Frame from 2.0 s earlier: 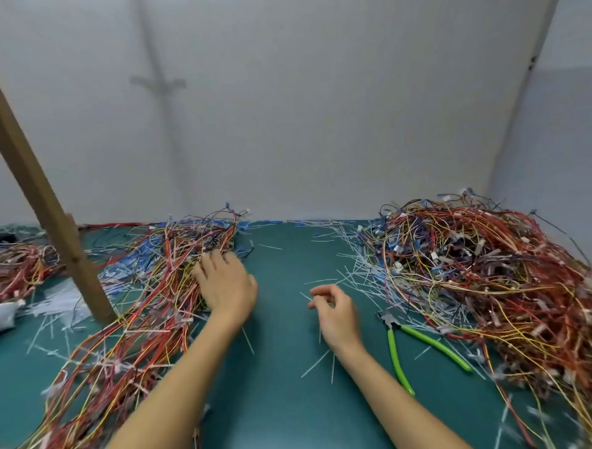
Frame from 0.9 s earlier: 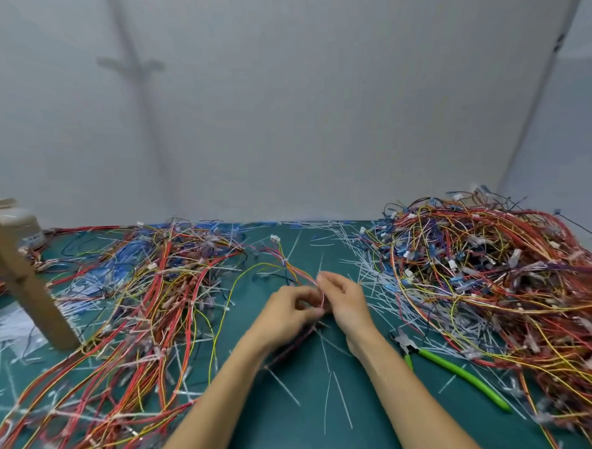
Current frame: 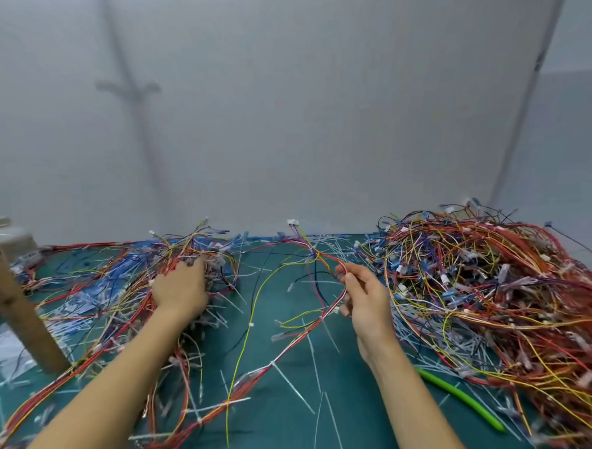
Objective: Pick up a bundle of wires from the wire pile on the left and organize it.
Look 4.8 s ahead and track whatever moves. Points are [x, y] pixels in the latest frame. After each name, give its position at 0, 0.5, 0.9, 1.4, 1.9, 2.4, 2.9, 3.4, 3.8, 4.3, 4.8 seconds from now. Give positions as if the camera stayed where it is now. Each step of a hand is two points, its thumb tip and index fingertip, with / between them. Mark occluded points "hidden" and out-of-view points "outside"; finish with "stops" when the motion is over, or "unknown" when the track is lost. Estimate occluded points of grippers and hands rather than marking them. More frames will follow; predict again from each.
bundle of red, yellow and black wires: [324, 313] [322, 308] [318, 308] [359, 289] [381, 290] [322, 286] [322, 255] [353, 276] [356, 281] [300, 290] [323, 289]
left hand: [201, 286]/[197, 264] [222, 261]/[225, 264] [242, 240]/[245, 230] [243, 303]/[259, 271] [218, 313]/[240, 293] [330, 284]/[325, 290] [336, 218]/[328, 210] [270, 309]/[249, 335] [221, 297]/[217, 313] [305, 246]/[314, 247] [319, 292]/[331, 279]
right hand: [346, 276]/[337, 267] [341, 279]/[330, 275] [323, 280]/[323, 301] [391, 257]/[376, 265] [416, 251]/[404, 255] [334, 273]/[350, 240] [285, 295]/[278, 297] [360, 269]/[350, 274] [356, 273]/[348, 278] [298, 330]/[294, 339] [354, 260]/[335, 261]

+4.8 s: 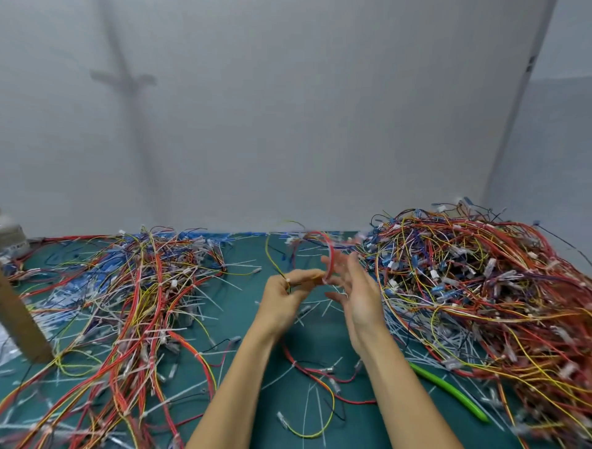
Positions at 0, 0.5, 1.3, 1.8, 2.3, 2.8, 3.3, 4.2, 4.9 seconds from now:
bundle of red, yellow and black wires: [314, 282] [307, 301] [292, 278] [314, 276] [300, 274] [310, 268] [299, 274] [305, 245] [278, 281]
left hand: [310, 286]/[323, 272] [266, 263]/[290, 246] [292, 261]/[286, 249] [311, 266]/[320, 263] [306, 268]/[309, 267] [304, 267]/[305, 256] [304, 279]/[306, 277] [207, 259]/[234, 249] [279, 263]/[290, 262]
right hand: [346, 253]/[327, 255] [315, 290]/[313, 277] [299, 298]/[293, 289] [314, 275]/[311, 276] [307, 274]/[296, 264] [318, 279]/[314, 265] [321, 273]/[318, 263] [320, 280]/[319, 274] [344, 270]/[350, 245]

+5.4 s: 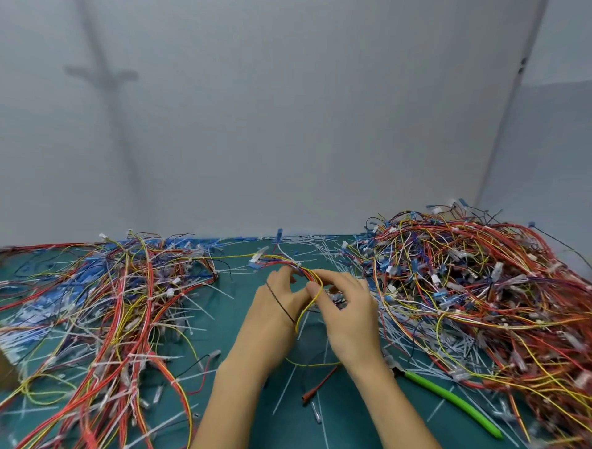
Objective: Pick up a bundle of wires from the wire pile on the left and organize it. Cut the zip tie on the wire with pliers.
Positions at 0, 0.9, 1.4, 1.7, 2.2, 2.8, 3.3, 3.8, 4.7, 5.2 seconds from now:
bundle of red, yellow and black wires: [307, 282] [291, 289] [265, 300] [281, 300] [267, 293] [292, 290] [302, 281] [309, 279] [268, 298] [283, 297]
green-handled cutting pliers: [427, 384] [427, 384] [400, 394] [398, 403] [358, 302] [309, 291] [319, 288] [322, 287] [331, 317] [333, 312]
left hand: [304, 299]/[319, 283] [293, 265]/[305, 266] [261, 252]/[264, 259] [286, 256]/[285, 262] [267, 253]/[271, 260] [295, 262]/[301, 261] [310, 264]/[315, 262] [315, 267]/[320, 266] [261, 256]/[261, 274] unknown
right hand: [307, 281]/[308, 272] [297, 296]/[289, 278] [383, 332]/[396, 334] [376, 366]/[390, 352] [349, 248]/[351, 247] [321, 277]/[311, 293] [325, 284]/[320, 303] [331, 281]/[327, 306] [300, 298]/[305, 302] [304, 293]/[314, 286]

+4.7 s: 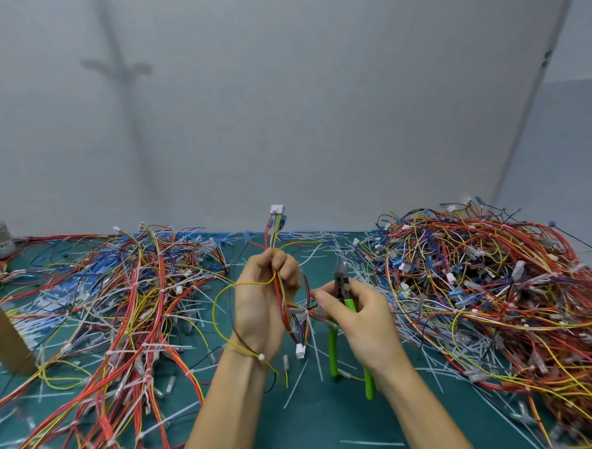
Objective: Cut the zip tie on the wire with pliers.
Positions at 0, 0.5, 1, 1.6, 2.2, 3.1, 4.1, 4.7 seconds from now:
bundle of red, yellow and black wires: [282, 292] [297, 291] [311, 290] [330, 287] [310, 282] [300, 281] [292, 283] [297, 276]
green-handled cutting pliers: [349, 310] [353, 305] [374, 300] [389, 304] [376, 306] [362, 309] [354, 291] [351, 297]
right hand: [314, 292]/[318, 297] [318, 287]/[329, 281] [339, 279]/[352, 281] [362, 273]/[374, 280] [348, 282]/[358, 286] [341, 276]/[339, 295] [334, 282]/[357, 308] [326, 291]/[356, 313]

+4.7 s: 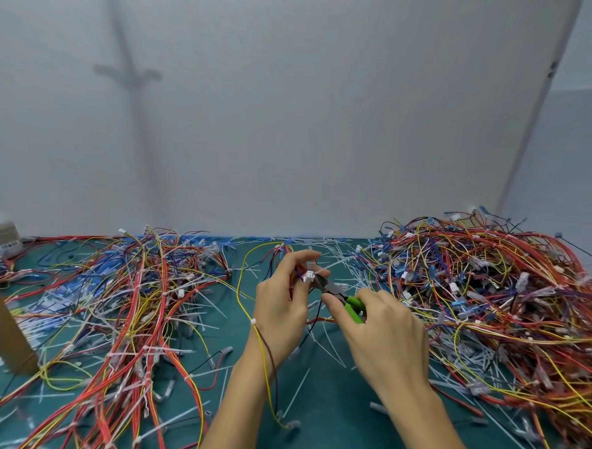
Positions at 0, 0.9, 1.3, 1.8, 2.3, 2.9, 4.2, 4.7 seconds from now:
bundle of red, yellow and black wires: [298, 282] [300, 280] [297, 279] [301, 281] [301, 278] [290, 285] [306, 280] [310, 279]
green-handled cutting pliers: [352, 305] [351, 306] [352, 307] [354, 306] [357, 307] [331, 297] stops
left hand: [305, 271]/[318, 256] [304, 271]/[318, 257] [302, 271]/[316, 257] [304, 273]/[319, 259] [310, 271]/[308, 248] [289, 271]/[284, 266] [309, 279]/[312, 270] [313, 279]/[315, 272]
right hand: [327, 299]/[356, 321] [328, 298]/[356, 319] [330, 298]/[357, 320] [329, 299]/[362, 326] [334, 292]/[364, 331] [331, 291]/[329, 328] [327, 292]/[320, 330] [328, 288]/[327, 331]

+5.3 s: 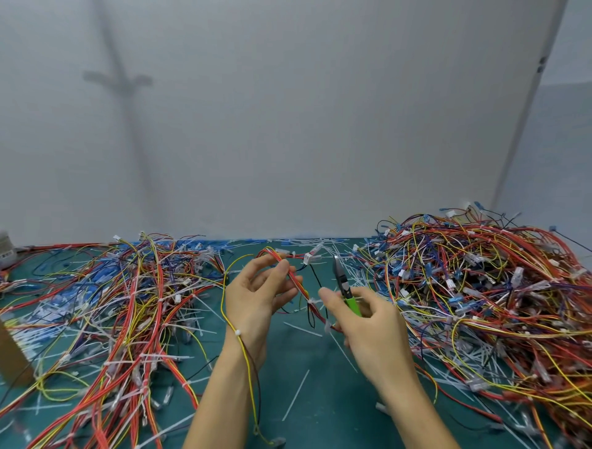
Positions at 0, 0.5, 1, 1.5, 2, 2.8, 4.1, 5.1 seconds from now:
bundle of red, yellow and black wires: [294, 278] [321, 283] [309, 284] [308, 280] [309, 280] [284, 298] [319, 283] [280, 282]
green-handled cutting pliers: [350, 301] [370, 301] [354, 306] [334, 298] [337, 298] [353, 301] [389, 307] [386, 301]
left hand: [285, 262]/[283, 256] [326, 282]/[327, 259] [312, 278]/[303, 262] [312, 276]/[302, 259] [316, 277]/[305, 259] [288, 297]/[279, 285] [339, 300]/[336, 298] [262, 258]/[264, 261]
right hand: [324, 287]/[331, 304] [340, 291]/[335, 294] [327, 287]/[355, 324] [335, 293]/[342, 325] [333, 291]/[346, 329] [330, 284]/[356, 323] [358, 287]/[359, 284] [397, 258]/[348, 288]

